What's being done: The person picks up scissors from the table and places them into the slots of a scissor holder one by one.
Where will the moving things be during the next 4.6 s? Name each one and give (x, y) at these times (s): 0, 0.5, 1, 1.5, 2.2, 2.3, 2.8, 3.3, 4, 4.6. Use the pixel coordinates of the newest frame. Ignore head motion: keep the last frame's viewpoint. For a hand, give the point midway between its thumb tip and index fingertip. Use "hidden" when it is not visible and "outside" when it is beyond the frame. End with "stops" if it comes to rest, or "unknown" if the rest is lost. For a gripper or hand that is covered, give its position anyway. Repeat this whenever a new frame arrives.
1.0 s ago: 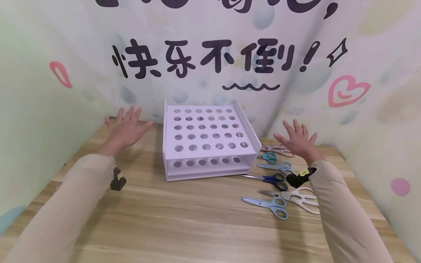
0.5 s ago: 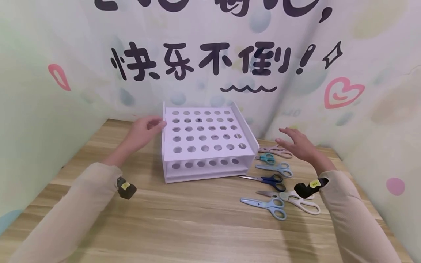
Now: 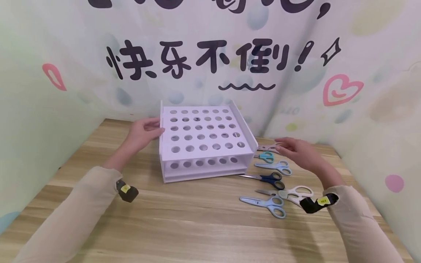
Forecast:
light blue scissors: (268, 204) (268, 204) (268, 204) (268, 204) (267, 203) (267, 203) (267, 204) (267, 203) (268, 201) (270, 195)
right hand: (274, 145) (273, 164) (277, 192) (279, 207) (277, 213) (277, 213) (278, 212) (278, 213) (280, 208) (283, 198)

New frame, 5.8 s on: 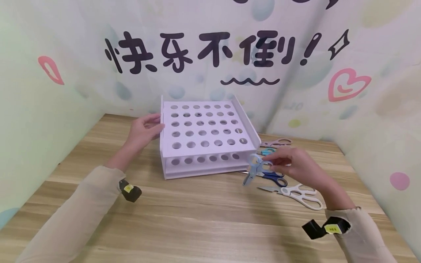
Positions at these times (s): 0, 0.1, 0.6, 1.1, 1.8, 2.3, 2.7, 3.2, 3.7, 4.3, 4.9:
light blue scissors: (255, 168) (252, 163) (232, 141) (223, 131) (196, 114) (177, 111) (177, 119) (176, 125) (175, 128) stops
right hand: (265, 165) (261, 161) (241, 135) (230, 121) (202, 103) (183, 100) (183, 112) (180, 119) (180, 122) (181, 123) (201, 114)

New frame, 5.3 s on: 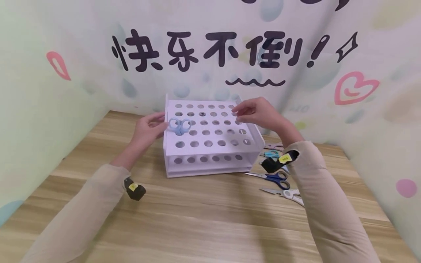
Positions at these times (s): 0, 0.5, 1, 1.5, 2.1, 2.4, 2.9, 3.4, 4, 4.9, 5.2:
white kitchen scissors: (291, 196) (291, 196) (291, 196) (291, 196) (291, 196) (291, 196) (297, 192) (296, 192) (297, 193) (300, 193) (302, 193)
right hand: (235, 116) (263, 128) (289, 149) (313, 171) (324, 195) (323, 202) (320, 204) (315, 205) (316, 207) (321, 207) (321, 207)

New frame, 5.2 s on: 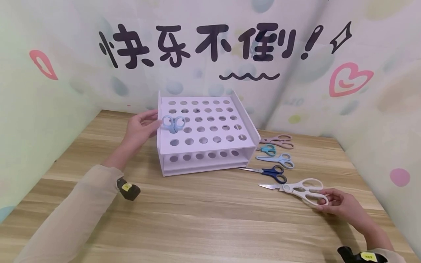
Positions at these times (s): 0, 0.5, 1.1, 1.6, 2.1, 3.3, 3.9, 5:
white kitchen scissors: (297, 190) (300, 189) (300, 182) (299, 177) (296, 173) (267, 153) (252, 137) (228, 108)
right hand: (318, 200) (323, 198) (326, 186) (325, 179) (321, 174) (285, 148) (267, 129) (245, 86)

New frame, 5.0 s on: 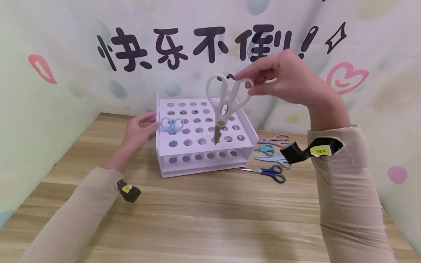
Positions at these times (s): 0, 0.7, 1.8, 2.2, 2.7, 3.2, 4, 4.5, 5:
white kitchen scissors: (225, 109) (209, 99) (199, 115) stops
right hand: (242, 86) (224, 79) (208, 99) (208, 100) (209, 101) (209, 102) (212, 101) (221, 101) (247, 112)

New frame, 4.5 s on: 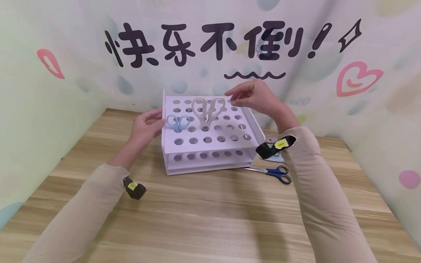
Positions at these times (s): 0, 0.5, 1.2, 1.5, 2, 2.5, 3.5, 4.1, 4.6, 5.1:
dark blue scissors: (272, 172) (272, 172) (272, 172) (272, 172) (272, 172) (272, 172) (272, 172) (273, 172) (277, 172) (280, 167)
right hand: (229, 100) (255, 111) (274, 134) (277, 146) (284, 163) (288, 175) (285, 179) (285, 180) (290, 180) (295, 172)

